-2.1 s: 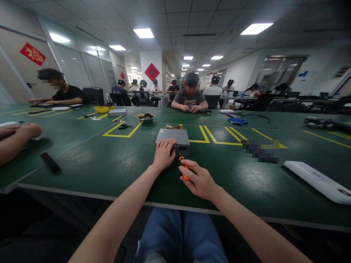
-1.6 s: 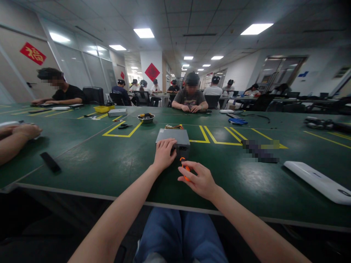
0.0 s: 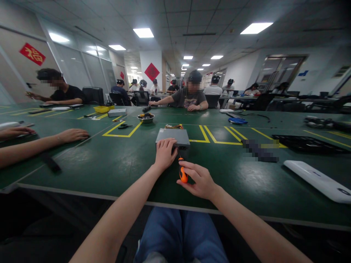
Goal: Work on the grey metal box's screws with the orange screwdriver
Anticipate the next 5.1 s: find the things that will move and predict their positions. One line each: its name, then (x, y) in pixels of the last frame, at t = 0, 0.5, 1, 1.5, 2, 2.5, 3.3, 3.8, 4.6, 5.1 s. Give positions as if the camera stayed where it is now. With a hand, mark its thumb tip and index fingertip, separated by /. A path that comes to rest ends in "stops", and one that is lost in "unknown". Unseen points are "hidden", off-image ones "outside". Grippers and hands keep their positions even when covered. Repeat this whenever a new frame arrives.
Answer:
orange and black screwdriver: (182, 167) (181, 167) (180, 167) (180, 167) (183, 167) (181, 166) (186, 165) (186, 165) (195, 169) (197, 167)
right hand: (179, 183)/(180, 172) (179, 184)/(179, 173) (180, 183)/(178, 172) (178, 185)/(178, 175) (178, 183)/(182, 174) (182, 174)/(179, 169) (184, 169)/(182, 166) (185, 172)/(183, 166) (195, 177)/(193, 175) (197, 172)/(196, 170)

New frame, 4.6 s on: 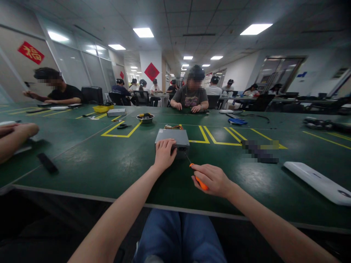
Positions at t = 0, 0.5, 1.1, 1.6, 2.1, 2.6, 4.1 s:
right hand: (194, 179)/(193, 177) (197, 174)/(196, 172) (196, 173)/(192, 170) (194, 180)/(196, 172) (197, 184)/(195, 174) (198, 187)/(192, 177) (193, 186)/(190, 179)

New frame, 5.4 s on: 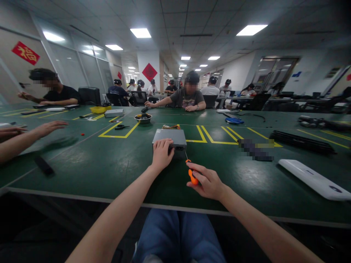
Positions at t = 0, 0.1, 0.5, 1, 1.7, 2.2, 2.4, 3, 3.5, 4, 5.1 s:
right hand: (190, 185)/(190, 177) (190, 184)/(190, 177) (193, 181)/(187, 176) (192, 184)/(187, 176) (191, 183)/(188, 176) (193, 181)/(186, 176) (190, 181)/(190, 177) (189, 180)/(190, 177) (191, 182)/(187, 177) (190, 176)/(189, 172) (191, 172)/(192, 170)

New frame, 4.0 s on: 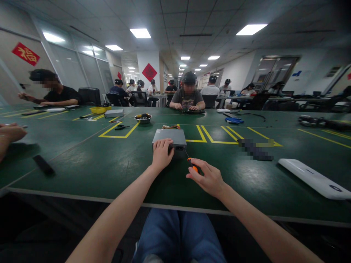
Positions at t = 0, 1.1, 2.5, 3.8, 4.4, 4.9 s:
orange and black screwdriver: (192, 165) (192, 165) (183, 162) (179, 166) stops
right hand: (189, 175)/(189, 172) (191, 171)/(192, 170) (182, 167)/(182, 166) (181, 175)/(172, 173) (178, 177)/(175, 172) (182, 177)/(173, 174)

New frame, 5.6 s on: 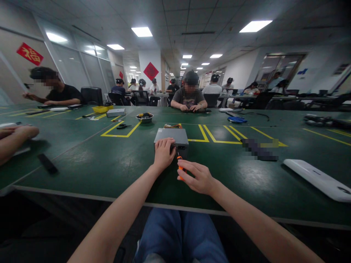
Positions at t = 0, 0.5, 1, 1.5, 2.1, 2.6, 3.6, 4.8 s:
left hand: (174, 148)/(175, 142) (174, 148)/(175, 142) (174, 148)/(175, 142) (174, 148)/(175, 142) (174, 148)/(175, 143) (174, 148)/(175, 142) (176, 150)/(180, 148) (175, 147)/(178, 142)

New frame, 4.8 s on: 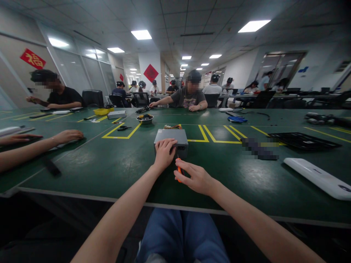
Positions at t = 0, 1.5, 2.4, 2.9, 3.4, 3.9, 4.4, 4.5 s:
orange and black screwdriver: (179, 167) (194, 164) (193, 163) (195, 161) (194, 161) stops
right hand: (180, 176)/(176, 174) (194, 170)/(191, 166) (194, 173)/(188, 171) (194, 171)/(189, 165) (192, 172)/(191, 167) (192, 170)/(190, 169) (191, 172)/(188, 169) (191, 173)/(187, 170)

